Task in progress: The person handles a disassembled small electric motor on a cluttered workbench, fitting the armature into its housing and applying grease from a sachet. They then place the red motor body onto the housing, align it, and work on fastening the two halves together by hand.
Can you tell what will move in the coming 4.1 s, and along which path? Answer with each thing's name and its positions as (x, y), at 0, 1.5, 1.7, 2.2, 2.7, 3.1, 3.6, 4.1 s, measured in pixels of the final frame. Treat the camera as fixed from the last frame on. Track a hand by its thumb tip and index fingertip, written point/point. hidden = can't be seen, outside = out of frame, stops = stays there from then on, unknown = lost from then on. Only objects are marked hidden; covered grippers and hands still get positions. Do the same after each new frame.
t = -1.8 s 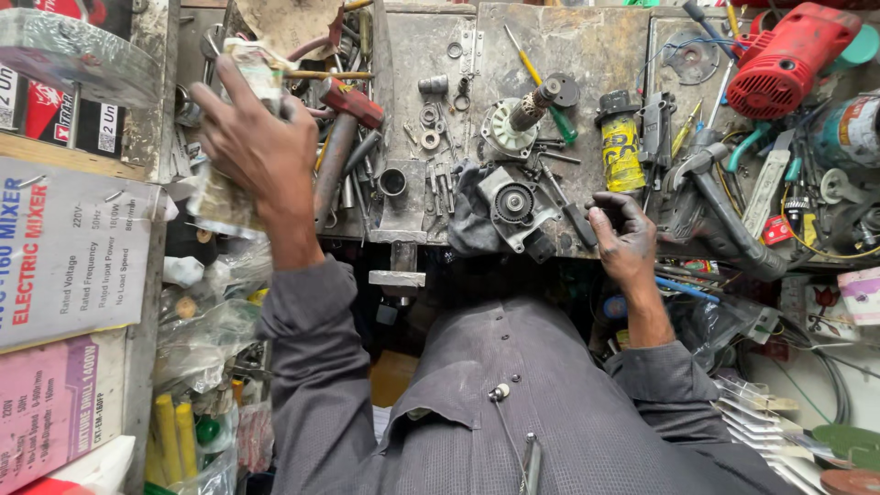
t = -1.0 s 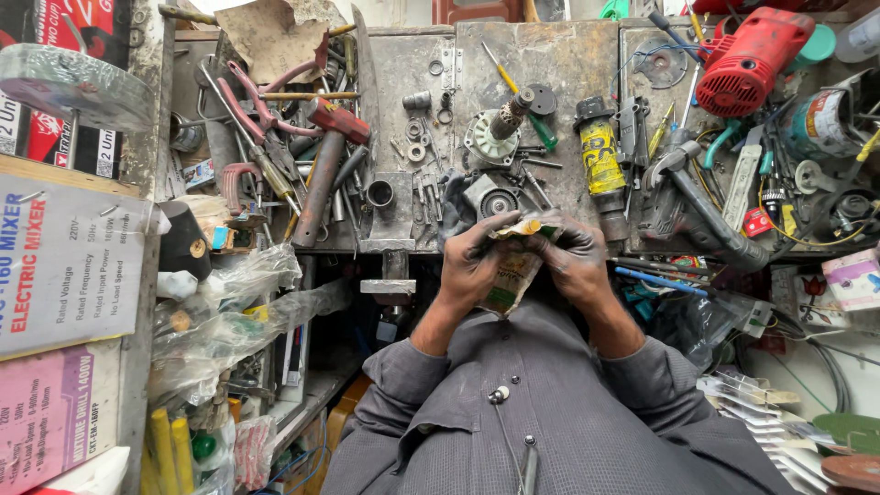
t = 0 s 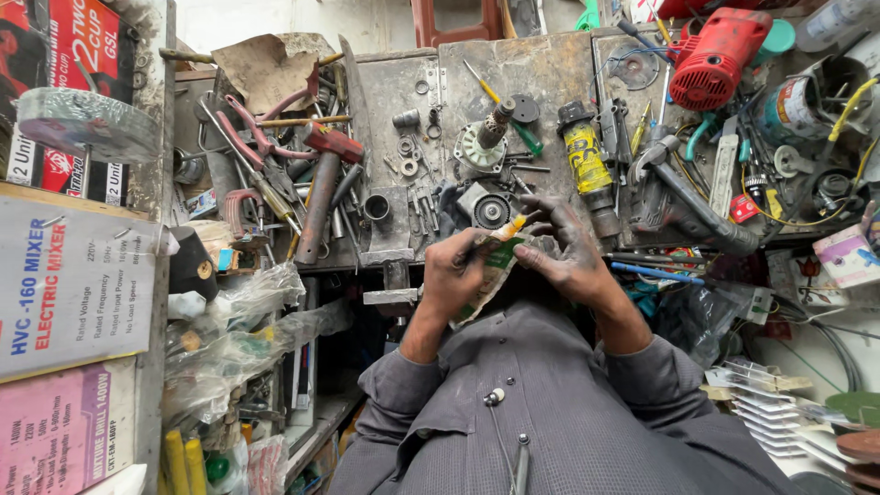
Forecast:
green and white grease sachet: (492, 268) (362, 201) (367, 217) (371, 225) (407, 266) (463, 284) (476, 279) (482, 280)
left hand: (487, 246)/(494, 234) (351, 196)/(346, 183) (354, 213)/(350, 200) (359, 220)/(353, 210) (394, 262)/(390, 245) (453, 265)/(454, 249) (469, 265)/(468, 249) (474, 258)/(478, 251)
right hand: (518, 254)/(521, 210) (510, 268)/(504, 231) (512, 277)/(503, 238) (524, 251)/(509, 217) (518, 258)/(510, 233) (475, 264)/(482, 227) (487, 257)/(499, 220) (488, 257)/(508, 229)

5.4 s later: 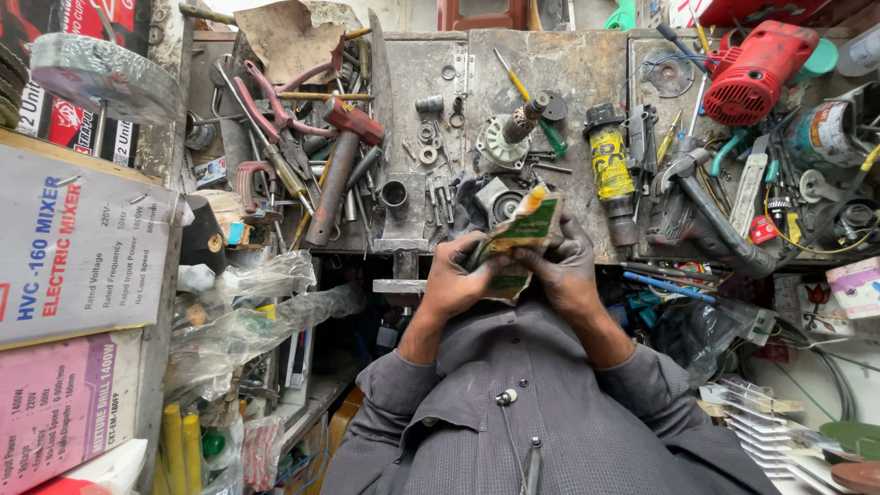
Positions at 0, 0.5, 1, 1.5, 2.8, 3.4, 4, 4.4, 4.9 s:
green and white grease sachet: (518, 245) (522, 261) (527, 270) (535, 278) (508, 285) (505, 292) (380, 192) (352, 185) (363, 197)
left hand: (503, 265)/(504, 249) (499, 268)/(513, 254) (508, 289)/(517, 289) (516, 293)/(519, 290) (515, 248)/(524, 240) (516, 256)/(514, 248) (369, 158)/(361, 156) (338, 134)/(318, 124) (360, 173)/(322, 154)
right hand: (517, 250)/(537, 206) (530, 247)/(552, 212) (563, 235)/(607, 194) (556, 236)/(596, 187) (533, 248)/(563, 212) (544, 263)/(540, 221) (527, 231)/(522, 195) (512, 240)/(505, 202) (540, 242)/(534, 221)

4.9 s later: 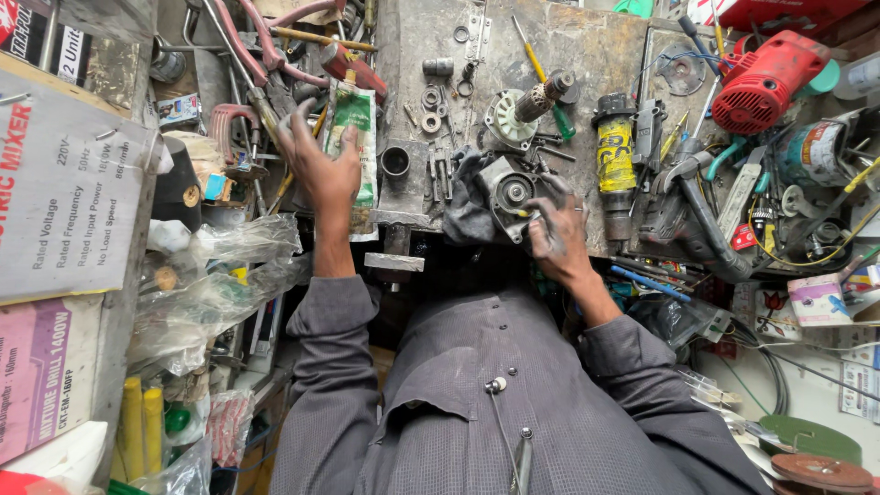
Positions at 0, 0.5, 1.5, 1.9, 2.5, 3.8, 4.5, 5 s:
left hand: (351, 132)/(311, 103) (401, 190)/(369, 167) (406, 195)/(381, 172) stops
right hand: (531, 226)/(527, 204) (545, 200)/(518, 166) (550, 206)/(521, 177) (549, 230)/(532, 194) (546, 217)/(537, 188) (522, 233)/(521, 207) (550, 201)/(568, 178) (499, 91)/(598, 45)

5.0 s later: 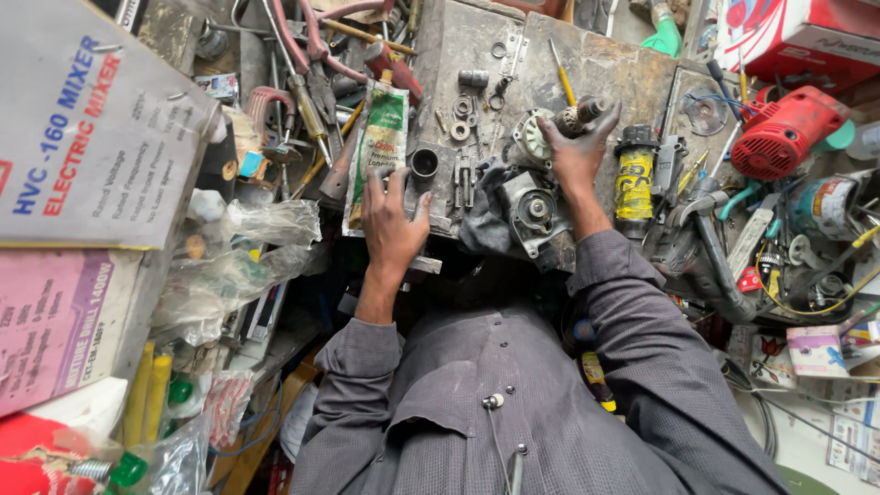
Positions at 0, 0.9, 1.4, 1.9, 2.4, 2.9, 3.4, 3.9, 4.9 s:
motor armature with white fan: (558, 127) (593, 214) (585, 224) (567, 228) (575, 222) (564, 223) (560, 224) (559, 224) (551, 220)
metal gear housing: (535, 214) (524, 205) (527, 213) (528, 203) (527, 195) (524, 198) (525, 199) (526, 201) (537, 194)
left hand: (428, 198)/(406, 173) (545, 271)/(529, 201) (545, 266)/(517, 204) (549, 263)/(523, 208) (556, 264)/(543, 174) (555, 262)/(535, 176) (539, 269)/(519, 187) (535, 262)/(523, 190) (527, 250)/(513, 185)
right hand: (531, 107)/(634, 75) (583, 227)/(625, 170) (574, 245)/(631, 165) (557, 244)/(608, 166) (567, 239)/(619, 162) (557, 244)/(607, 167) (521, 250)/(562, 197) (522, 249)/(558, 200) (534, 274)/(584, 225)

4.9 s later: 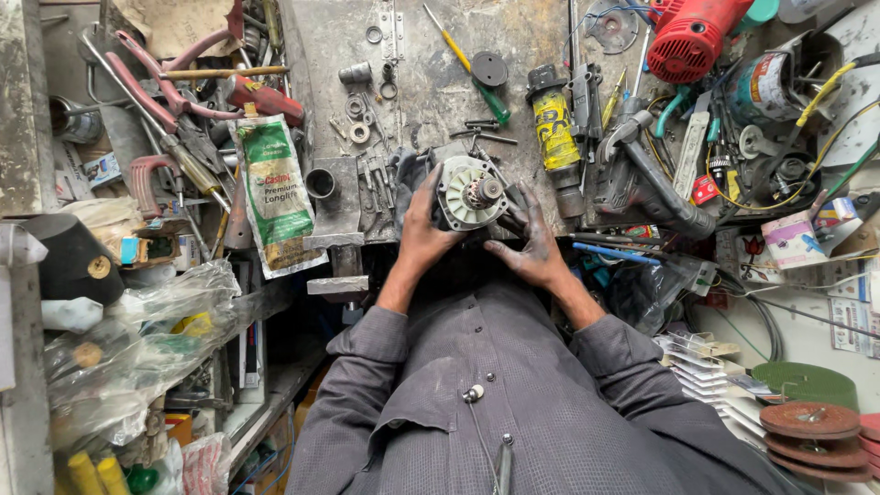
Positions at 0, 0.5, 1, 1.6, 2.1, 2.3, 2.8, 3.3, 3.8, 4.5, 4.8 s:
dark grey rag: (411, 182) (411, 182) (411, 182) (423, 227) (422, 244) (387, 223) (393, 155) stops
steel claw hammer: (649, 165) (649, 165) (649, 165) (649, 165) (649, 165) (649, 165) (633, 151) (613, 141) (491, 137) (486, 139) (515, 142)
left hand: (473, 225)/(436, 165) (464, 212)/(430, 154) (426, 232)/(410, 208) (393, 230)/(398, 218) (350, 199)/(370, 211) (334, 175)/(352, 188) (443, 198)/(411, 157) (485, 207)/(432, 161) (489, 207)/(433, 158) stops
right hand: (487, 246)/(523, 182) (495, 231)/(523, 178) (516, 230)/(518, 204) (446, 265)/(445, 227) (408, 298)/(394, 248) (452, 295)/(430, 255) (623, 166)/(638, 140) (604, 154)/(603, 135) (489, 152)/(481, 129) (488, 150)/(479, 122) (519, 151)/(511, 126)

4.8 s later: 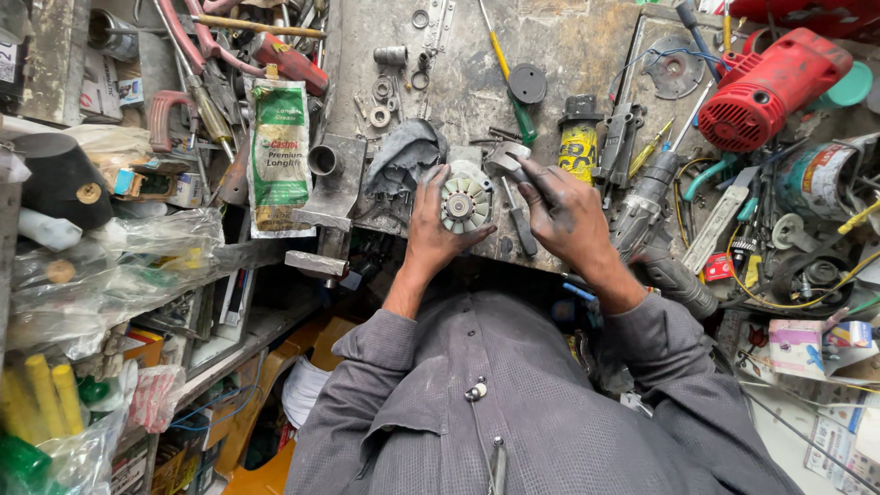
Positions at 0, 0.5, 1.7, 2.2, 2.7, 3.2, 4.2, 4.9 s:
motor armature with white fan: (462, 202) (462, 197) (473, 184) (487, 182) (491, 180) (499, 176) (508, 172) (507, 159)
steel claw hammer: (520, 176) (517, 185) (614, 233) (543, 250) (534, 240) (558, 178) (523, 134) (620, 175)
left hand: (492, 228)/(447, 165) (489, 225)/(444, 162) (475, 219)/(465, 149) (469, 236)/(454, 168) (469, 234)/(453, 168) (466, 224)/(440, 179) (467, 220)/(442, 182) (494, 219)/(478, 201)
right hand: (524, 185)/(523, 158) (521, 198)/(521, 171) (609, 244)/(617, 225) (538, 256)/(545, 245) (533, 248)/(541, 235) (548, 188)/(552, 170) (524, 149)/(528, 129) (608, 171)/(623, 158)

